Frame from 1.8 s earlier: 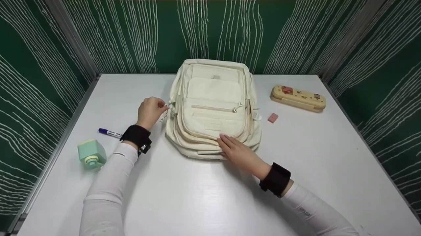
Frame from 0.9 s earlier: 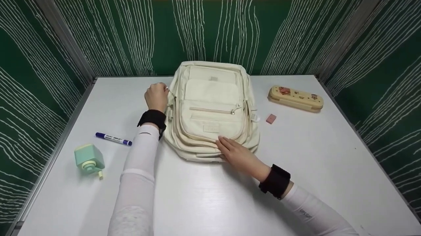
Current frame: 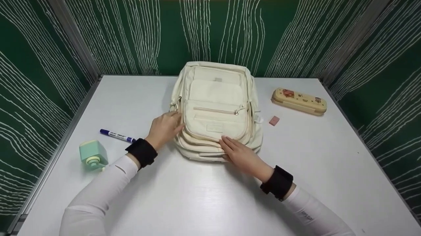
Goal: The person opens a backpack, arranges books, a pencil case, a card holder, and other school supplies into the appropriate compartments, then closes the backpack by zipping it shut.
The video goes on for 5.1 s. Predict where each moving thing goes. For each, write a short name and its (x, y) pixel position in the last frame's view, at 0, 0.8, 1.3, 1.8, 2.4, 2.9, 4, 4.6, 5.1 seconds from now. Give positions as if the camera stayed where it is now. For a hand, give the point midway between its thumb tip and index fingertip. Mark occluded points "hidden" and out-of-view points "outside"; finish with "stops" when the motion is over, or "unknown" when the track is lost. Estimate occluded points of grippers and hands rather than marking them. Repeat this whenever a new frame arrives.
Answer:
mint green pencil sharpener: (93, 154) (93, 154) (93, 154) (93, 154) (93, 154) (93, 154) (96, 153) (115, 146) (169, 133)
left hand: (191, 119) (210, 136) unknown
right hand: (230, 147) (230, 147) (231, 141) (231, 138) (237, 109) (239, 102) stops

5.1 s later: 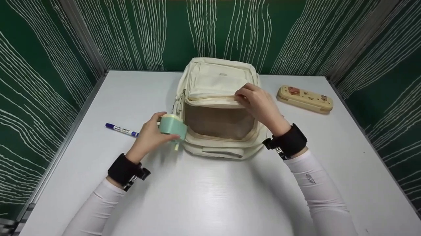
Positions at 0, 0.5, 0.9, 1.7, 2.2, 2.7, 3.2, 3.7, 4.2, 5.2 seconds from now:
mint green pencil sharpener: (173, 128) (204, 118) (212, 111) (215, 109) hidden hidden hidden hidden hidden hidden
left hand: (179, 122) (210, 108) (216, 98) (218, 97) (200, 104) (212, 100) (223, 117) (223, 119) stops
right hand: (244, 96) (244, 96) (246, 95) (246, 96) (245, 102) (243, 111) (242, 122) (250, 120) (304, 106) (315, 105)

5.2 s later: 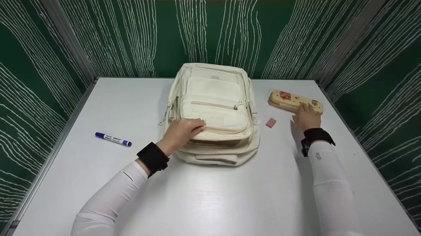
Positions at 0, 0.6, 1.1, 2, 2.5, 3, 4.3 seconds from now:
yellow patterned pencil case: (296, 103) (294, 112) (292, 117) (300, 117) (286, 137) (256, 139) (231, 128)
left hand: (213, 127) (214, 127) (213, 128) (213, 126) (214, 119) (215, 113) (214, 113)
right hand: (306, 109) (303, 120) (309, 123) (315, 129) (305, 149) (277, 150) (239, 125)

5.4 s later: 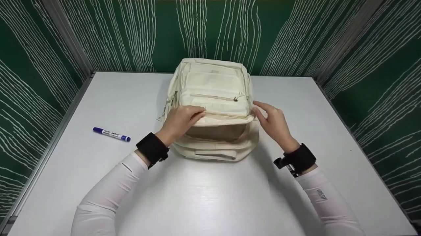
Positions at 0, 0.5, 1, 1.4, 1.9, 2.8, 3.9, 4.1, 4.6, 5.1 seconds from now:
left hand: (214, 112) (213, 119) (212, 125) (195, 107) (179, 96) (180, 96) (180, 132) (184, 137) (193, 148) (218, 152)
right hand: (260, 106) (231, 122) (230, 128) (230, 128) unknown

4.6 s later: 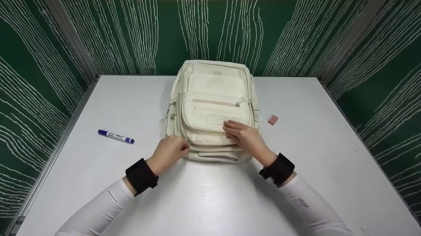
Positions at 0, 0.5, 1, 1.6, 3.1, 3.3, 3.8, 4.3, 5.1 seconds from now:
left hand: (196, 150) (221, 154) (230, 155) (224, 132) unknown
right hand: (233, 130) (232, 130) (233, 130) (232, 130) (225, 152) (226, 151) (238, 153) (256, 151) (269, 123)

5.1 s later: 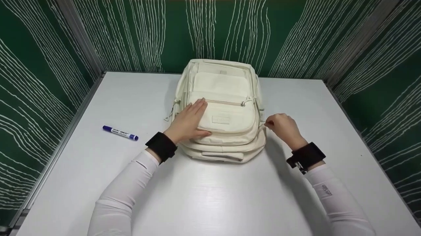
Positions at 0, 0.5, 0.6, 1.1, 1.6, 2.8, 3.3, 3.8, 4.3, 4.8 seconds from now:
right hand: (274, 124) (276, 112) (276, 110) (272, 97) (269, 89) (265, 93) (260, 99) (259, 98) (264, 100) (267, 104)

